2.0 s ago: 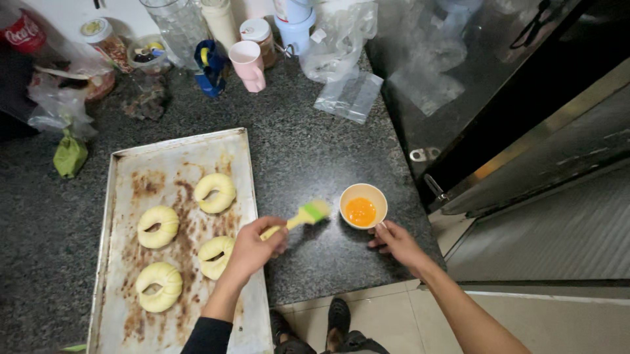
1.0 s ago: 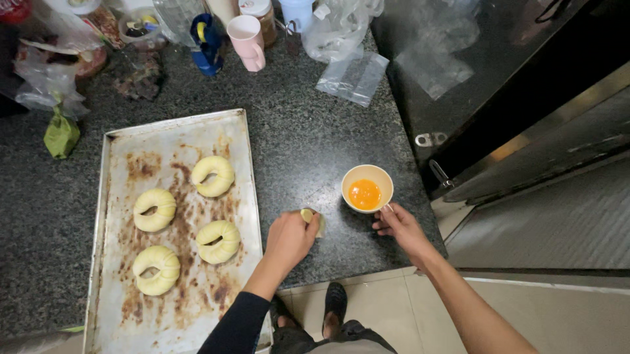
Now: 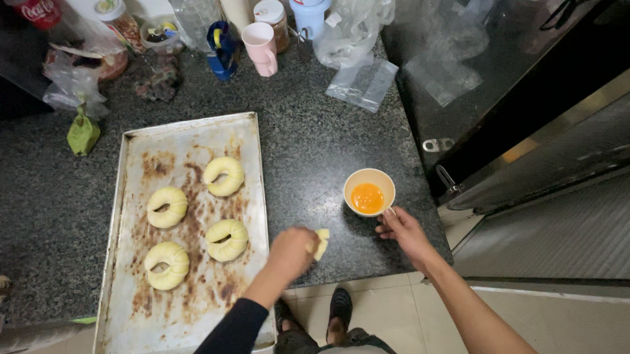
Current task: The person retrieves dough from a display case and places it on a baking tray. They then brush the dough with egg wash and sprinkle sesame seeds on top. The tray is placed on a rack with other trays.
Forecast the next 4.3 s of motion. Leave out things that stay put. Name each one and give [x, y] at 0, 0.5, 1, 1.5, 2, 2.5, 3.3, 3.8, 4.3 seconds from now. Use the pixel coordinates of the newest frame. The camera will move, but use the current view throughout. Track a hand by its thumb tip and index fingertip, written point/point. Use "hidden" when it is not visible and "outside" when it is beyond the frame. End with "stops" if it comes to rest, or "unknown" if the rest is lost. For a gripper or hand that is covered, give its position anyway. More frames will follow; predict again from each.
yellow and green pastry brush: [319, 244] [308, 251] [304, 238] [220, 214] [220, 231] [200, 247] [10, 200] [68, 214] [84, 221]
cream cup of egg wash: [369, 193] [368, 194] [366, 194] [324, 198] [264, 236] [238, 248] [184, 213] [202, 204] [199, 202]
left hand: [314, 248]/[312, 245] [318, 245]/[317, 254] [306, 249]/[308, 243] [235, 212]/[239, 207] [233, 231]/[226, 237] [209, 251]/[196, 255] [21, 193]/[31, 193] [70, 207]/[76, 210] [88, 215]/[96, 221]
right hand: [389, 212]/[380, 219] [388, 212]/[380, 221] [388, 211]/[382, 221] [350, 214]/[344, 224] [292, 245]/[294, 253] [266, 254]/[271, 264] [203, 234]/[203, 242] [220, 223]/[218, 235] [217, 221]/[215, 234]

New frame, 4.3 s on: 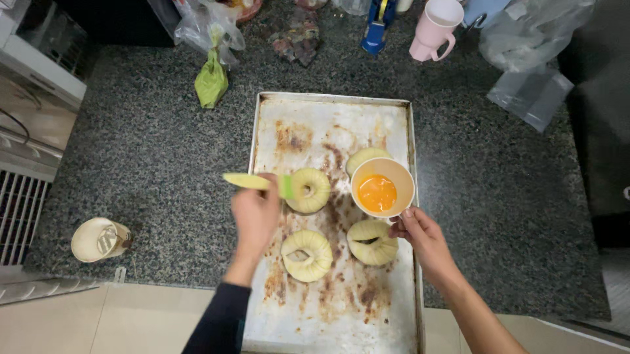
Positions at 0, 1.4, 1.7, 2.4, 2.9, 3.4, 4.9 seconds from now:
yellow and green pastry brush: [266, 184] [318, 231] [320, 234] [262, 199] [284, 205] [319, 216] [218, 208]
cream cup of egg wash: [382, 187] [393, 192] [388, 191] [392, 194] [389, 199] [366, 216] [352, 218]
left hand: [273, 179]/[273, 185] [304, 227]/[311, 220] [311, 228]/[317, 221] [273, 202]/[275, 196] [295, 176]/[304, 166] [341, 220]/[338, 211] [233, 199]/[233, 198]
right hand: [407, 213]/[397, 225] [417, 218]/[406, 227] [412, 216]/[401, 227] [415, 222]/[402, 231] [412, 226]/[400, 236] [399, 235]/[390, 246] [383, 240]/[373, 248]

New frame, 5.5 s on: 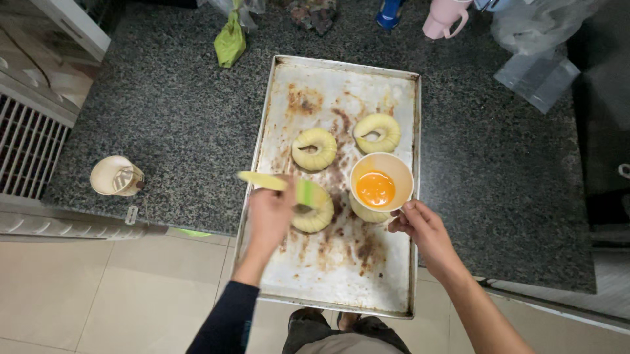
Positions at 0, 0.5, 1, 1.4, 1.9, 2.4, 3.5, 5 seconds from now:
yellow and green pastry brush: [281, 185] [298, 224] [270, 222] [302, 177] [329, 215] [292, 230] [336, 257] [355, 140]
cream cup of egg wash: [382, 182] [385, 183] [390, 184] [391, 186] [390, 186] [392, 186] [390, 192] [374, 178]
left hand: [292, 183]/[291, 182] [302, 220]/[302, 219] [287, 222]/[290, 220] [308, 198]/[310, 190] [320, 214]/[325, 210] [298, 225]/[296, 221] [331, 248]/[340, 237] [371, 142]/[366, 141]
right hand: [408, 206]/[402, 217] [412, 206]/[405, 216] [418, 208]/[409, 219] [418, 210]/[412, 219] [417, 211]/[411, 224] [418, 210]/[412, 222] [418, 213]/[406, 222] [404, 197]/[395, 213]

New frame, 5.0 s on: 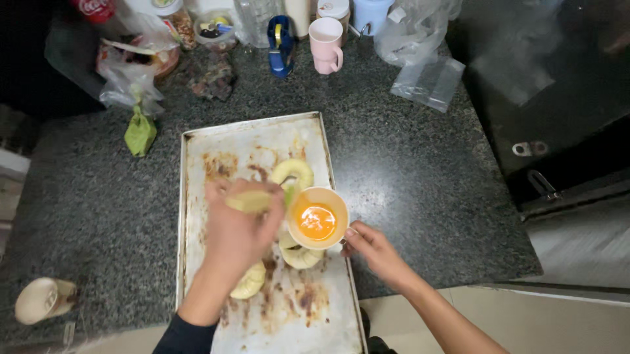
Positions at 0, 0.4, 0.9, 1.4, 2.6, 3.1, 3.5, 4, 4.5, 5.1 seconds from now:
yellow and green pastry brush: [264, 200] [255, 136] [265, 151] [287, 160] [272, 181] [307, 206] [304, 211] [283, 153] [295, 178] [340, 190]
cream cup of egg wash: [318, 217] [360, 189] [366, 186] [369, 185] [373, 180] [374, 179] [375, 178] [374, 183] [364, 187] [353, 209]
left hand: [279, 198]/[275, 198] [262, 132]/[264, 135] [270, 148]/[270, 150] [286, 169]/[290, 154] [282, 175]/[283, 174] [298, 204]/[303, 197] [300, 200]/[303, 193] [280, 164]/[283, 144] [300, 183]/[306, 174] [352, 193]/[339, 201]
right hand: [349, 231]/[346, 247] [384, 209]/[376, 220] [392, 203]/[384, 214] [395, 203]/[391, 214] [398, 196]/[394, 208] [400, 198]/[396, 209] [400, 193]/[394, 206] [401, 199]/[394, 209] [392, 200]/[384, 212] [384, 218]/[380, 233]

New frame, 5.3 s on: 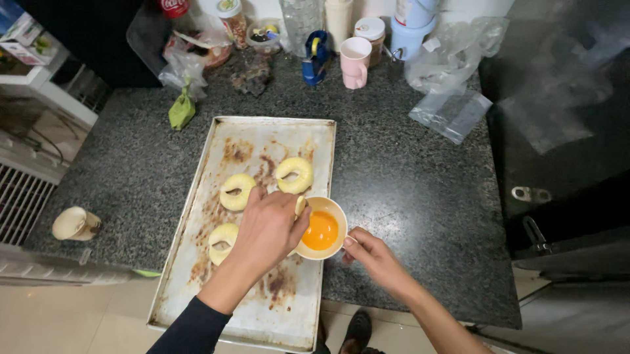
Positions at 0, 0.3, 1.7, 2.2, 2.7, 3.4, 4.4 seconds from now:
yellow and green pastry brush: [299, 206] [304, 229] [262, 250] [246, 258] [290, 233] [281, 272] [397, 244]
cream cup of egg wash: [320, 228] [316, 229] [338, 226] [346, 228] [352, 231] [353, 232] [412, 264]
left hand: [309, 211]/[298, 214] [295, 234]/[294, 217] [245, 242]/[248, 243] [245, 249]/[249, 244] [269, 237]/[273, 233] [264, 275]/[273, 262] [402, 264]/[410, 239]
right hand: [346, 240]/[343, 254] [342, 242]/[339, 257] [356, 249]/[347, 257] [363, 249]/[355, 258] [368, 256]/[359, 261] [369, 255]/[360, 259] [434, 279]/[420, 283]

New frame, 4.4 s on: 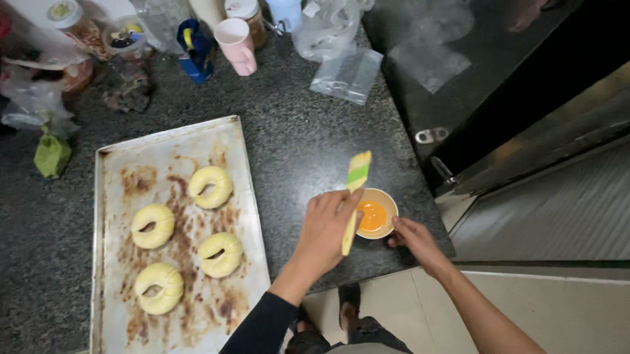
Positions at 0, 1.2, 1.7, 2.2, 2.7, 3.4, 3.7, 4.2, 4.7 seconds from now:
yellow and green pastry brush: [354, 200] [426, 188] stops
cream cup of egg wash: [375, 213] [422, 191] stops
green bowl with dark contents: hidden hidden outside outside outside outside outside [209, 34] [177, 17]
stained metal baking tray: [179, 246] [212, 230] [193, 235] [146, 89] stops
left hand: [359, 216]/[360, 191] [172, 289]/[139, 273] [162, 266]/[126, 249] [203, 150]/[179, 123] outside outside outside [198, 66]/[199, 76] [186, 69]/[192, 80]
right hand: [397, 220]/[386, 228] [289, 198]/[287, 202] [272, 206]/[273, 217] [337, 83]/[327, 85] outside outside outside outside/[341, 6] outside

